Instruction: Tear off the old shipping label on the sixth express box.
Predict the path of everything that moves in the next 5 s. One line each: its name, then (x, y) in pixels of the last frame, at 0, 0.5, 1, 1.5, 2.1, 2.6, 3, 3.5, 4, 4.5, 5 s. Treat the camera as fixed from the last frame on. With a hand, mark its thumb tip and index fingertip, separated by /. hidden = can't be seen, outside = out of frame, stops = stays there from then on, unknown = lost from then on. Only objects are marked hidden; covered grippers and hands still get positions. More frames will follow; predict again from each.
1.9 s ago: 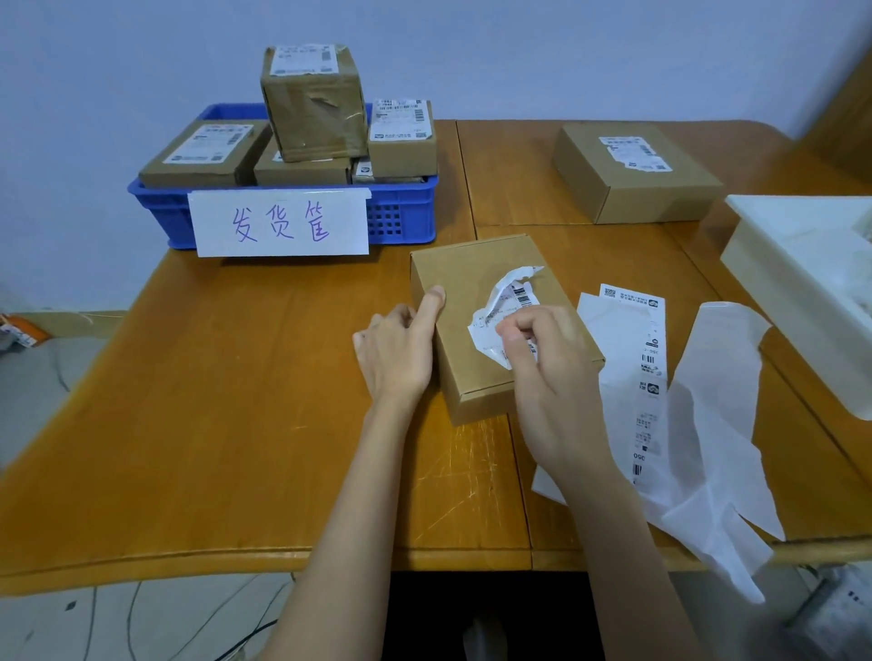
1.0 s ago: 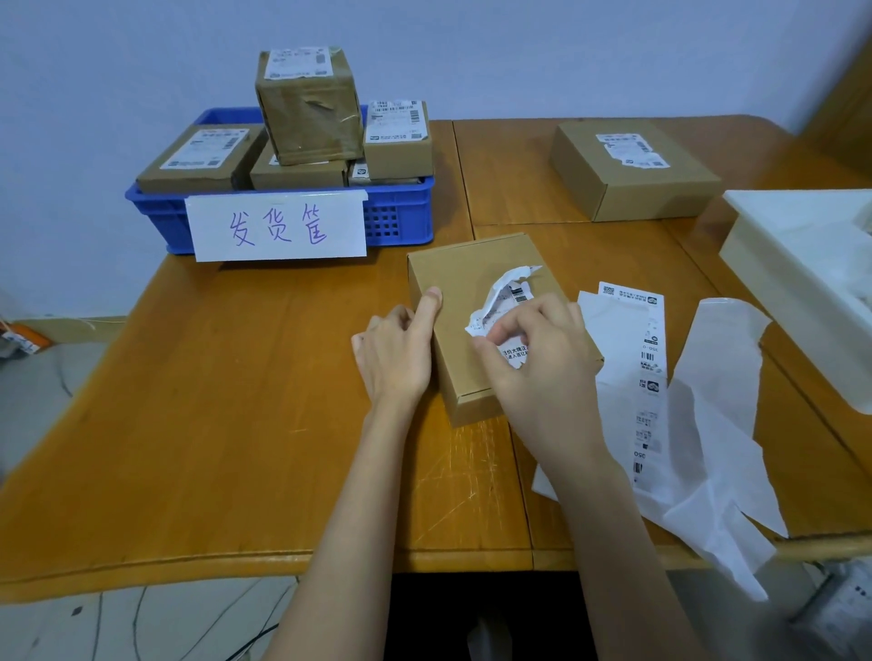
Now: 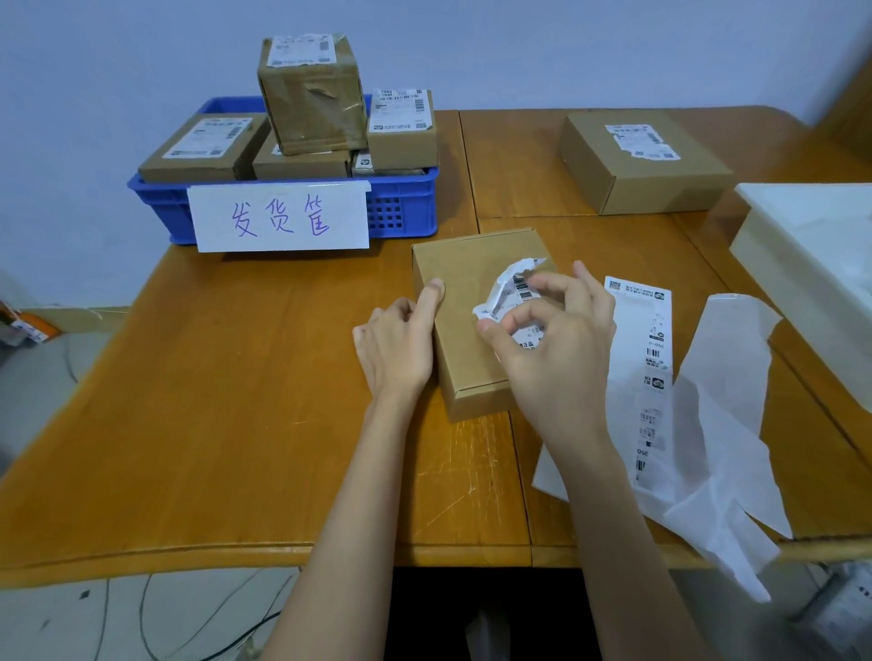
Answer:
torn white shipping label: (512, 300) (513, 303) (518, 309) (516, 311) (516, 304) (515, 304) (515, 303) (508, 292) (509, 290) (503, 286) (507, 280)
right hand: (481, 316)/(497, 334) (504, 316)/(511, 337) (492, 355)/(504, 355) (524, 327)/(513, 318) (521, 326)/(519, 327) (519, 327)/(523, 333) (504, 331)/(521, 310) (500, 305)/(535, 336) (505, 289)/(532, 322) (470, 297)/(507, 315) (481, 297)/(503, 312)

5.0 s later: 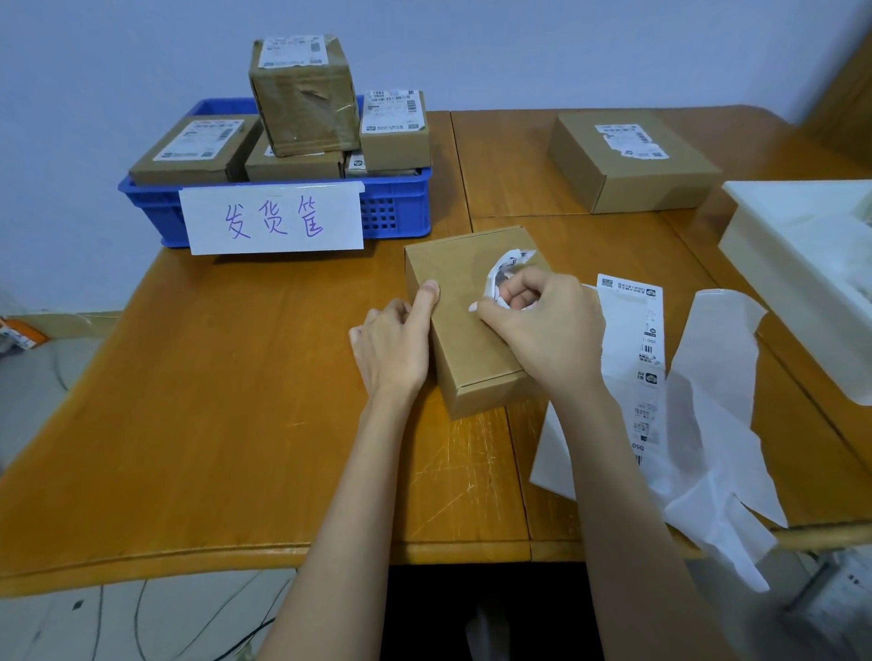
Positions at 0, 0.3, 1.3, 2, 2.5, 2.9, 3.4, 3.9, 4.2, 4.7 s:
torn white shipping label: (501, 278) (501, 282) (502, 276) (510, 283) (508, 287) (507, 288) (506, 274) (504, 300) stops
left hand: (427, 280)/(433, 323) (429, 281)/(432, 328) (423, 280)/(431, 320) (425, 277)/(433, 321) (429, 279)/(433, 320) (427, 282)/(432, 322) (429, 275)/(430, 326) (416, 261)/(440, 307) (434, 280)/(428, 275) (435, 284)/(432, 279)
right hand: (476, 296)/(499, 310) (468, 293)/(495, 306) (485, 263)/(509, 303) (503, 285)/(528, 307) (481, 308)/(520, 293) (499, 293)/(512, 294) (505, 276)/(514, 236) (479, 347)/(504, 327) (484, 348)/(495, 332) (488, 349)/(495, 342)

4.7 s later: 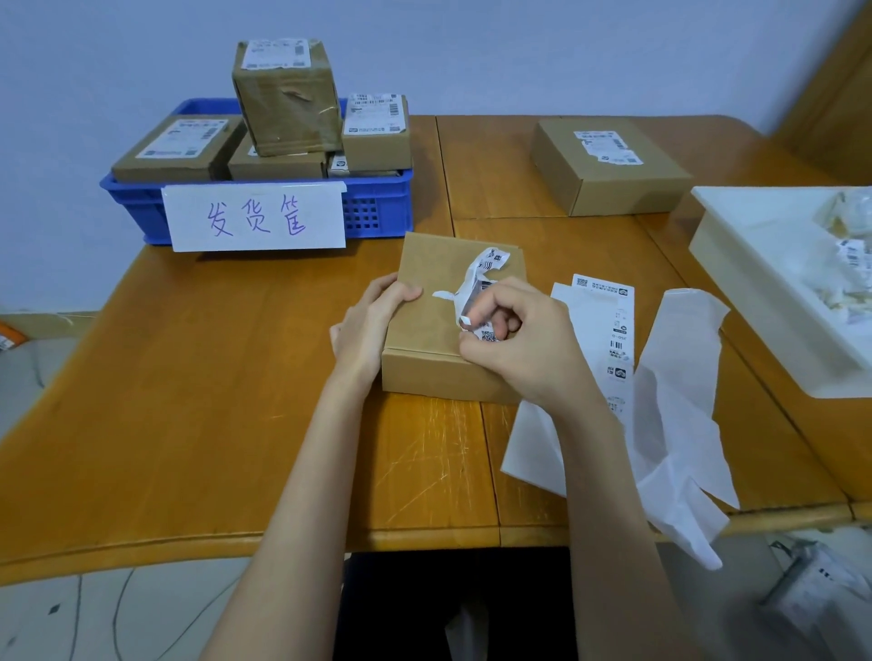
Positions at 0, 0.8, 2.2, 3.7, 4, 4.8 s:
right hand: (462, 343)/(468, 336) (460, 344)/(472, 339) (461, 344)/(464, 340) (499, 317)/(487, 321) (488, 338)/(495, 330) (501, 327)/(495, 316)

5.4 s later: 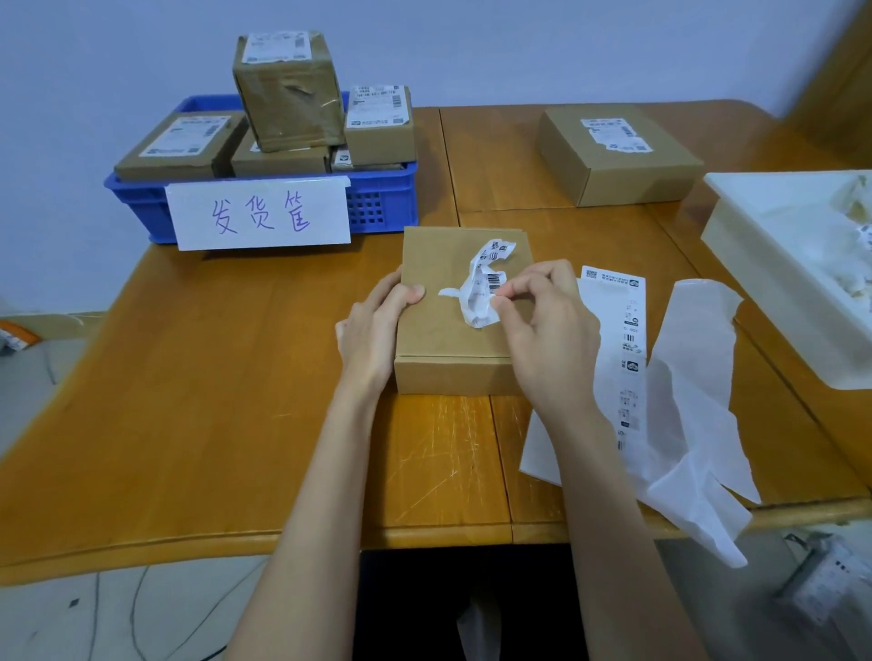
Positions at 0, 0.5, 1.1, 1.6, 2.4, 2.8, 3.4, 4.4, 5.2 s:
left hand: (410, 278)/(416, 271) (409, 272)/(416, 272) (411, 277)/(417, 268) (409, 271)/(418, 267) (413, 272)/(419, 266) (423, 267)/(428, 267) (410, 277)/(425, 283) (416, 273)/(426, 279) (426, 270)/(431, 276)
right hand: (500, 298)/(498, 302) (492, 309)/(490, 292) (484, 289)/(492, 293) (501, 300)/(505, 275) (489, 282)/(485, 279) (474, 302)/(480, 290) (500, 301)/(503, 309) (529, 301)/(521, 281) (517, 286)/(494, 281)

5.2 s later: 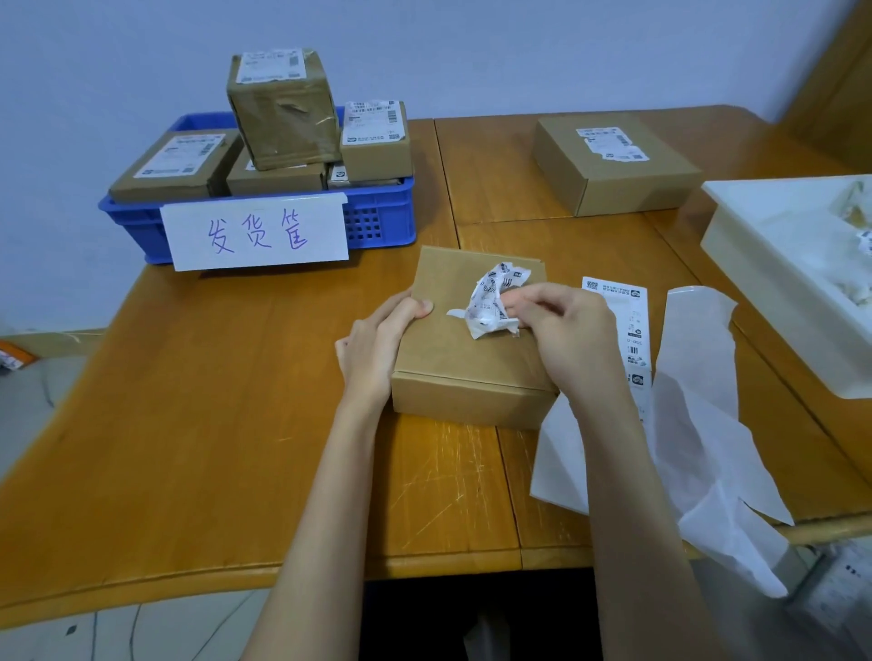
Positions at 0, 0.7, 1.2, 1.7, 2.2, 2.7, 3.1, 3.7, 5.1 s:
left hand: (427, 288)/(433, 293) (417, 292)/(429, 303) (422, 293)/(432, 292) (422, 294)/(426, 291) (420, 295)/(429, 290) (418, 295)/(426, 290) (419, 297)/(424, 288) (418, 297)/(425, 287) (410, 296)/(411, 284)
right hand: (521, 302)/(497, 298) (520, 318)/(512, 323) (526, 299)/(514, 303) (524, 301)/(523, 326) (503, 293)/(493, 308) (484, 293)/(518, 273) (481, 315)/(491, 324) (503, 272)/(511, 297) (498, 284)/(502, 294)

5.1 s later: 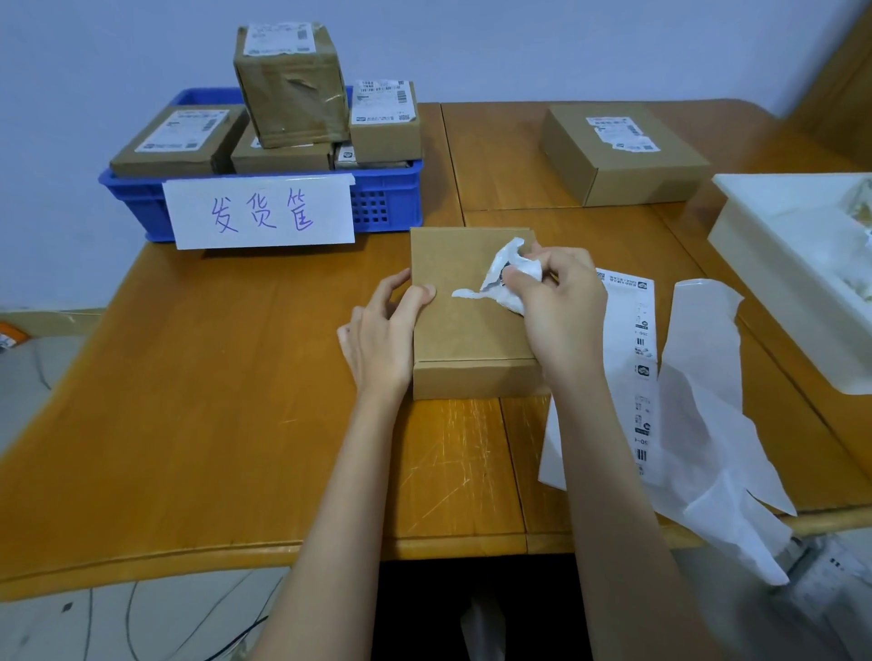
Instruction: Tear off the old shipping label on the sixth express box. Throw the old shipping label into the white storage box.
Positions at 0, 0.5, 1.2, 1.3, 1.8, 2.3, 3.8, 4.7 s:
torn white shipping label: (510, 274) (505, 262) (525, 270) (521, 267) (515, 281) (428, 280) (509, 230) outside
left hand: (419, 280)/(419, 268) (419, 280)/(418, 270) (418, 283)/(417, 269) (419, 282)/(416, 270) (418, 282)/(417, 270) (414, 282)/(420, 269) (436, 283)/(409, 268) (846, 245)/(849, 292)
right hand: (508, 271)/(512, 280) (473, 278)/(496, 281) (497, 274)/(527, 261) (487, 269)/(522, 253) (523, 292)/(516, 288) (439, 262)/(432, 261) (502, 253)/(520, 282) outside

